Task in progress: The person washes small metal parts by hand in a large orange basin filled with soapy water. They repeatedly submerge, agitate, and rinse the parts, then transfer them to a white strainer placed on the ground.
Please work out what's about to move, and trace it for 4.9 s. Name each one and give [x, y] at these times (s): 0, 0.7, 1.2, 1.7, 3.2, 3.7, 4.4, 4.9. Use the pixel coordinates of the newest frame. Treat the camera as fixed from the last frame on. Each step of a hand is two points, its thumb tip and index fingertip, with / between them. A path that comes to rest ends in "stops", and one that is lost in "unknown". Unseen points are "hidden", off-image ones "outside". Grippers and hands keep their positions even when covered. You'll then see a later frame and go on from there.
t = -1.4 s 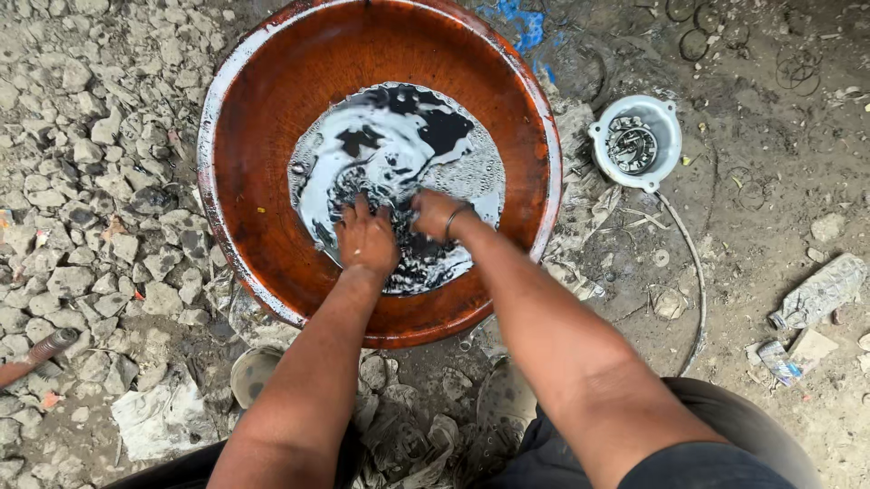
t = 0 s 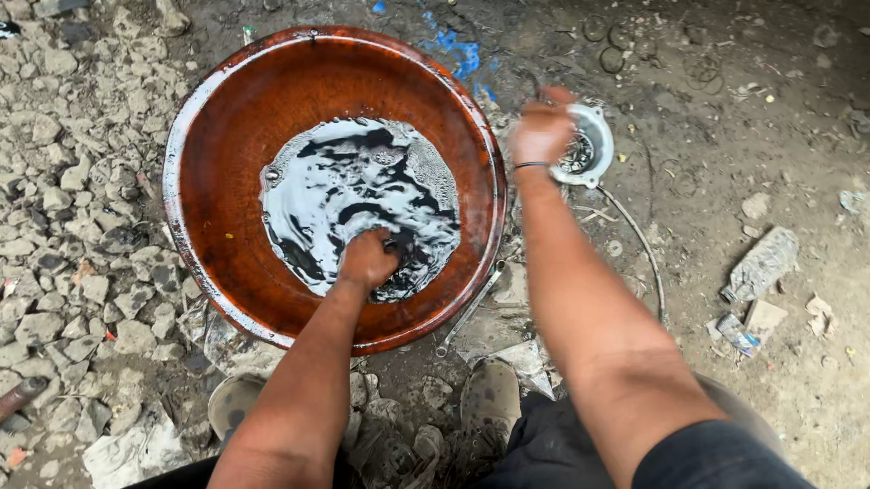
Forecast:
large orange basin: [334, 190] [334, 190] [334, 190] [334, 190] [334, 190] [334, 190] [334, 190] [318, 261]
left hand: [394, 252]/[387, 234] [347, 260]/[337, 247] [359, 264]/[358, 256] [418, 223]/[413, 229] [374, 206]/[368, 200] [350, 233]/[344, 225] [301, 185]/[276, 169] [150, 191]/[130, 225]
right hand: [533, 105]/[538, 94] [364, 252]/[365, 241] [376, 255]/[379, 252] [276, 245]/[237, 215] [425, 179]/[433, 184] [386, 195]/[397, 193] [449, 136]/[450, 137] [502, 188]/[518, 208]

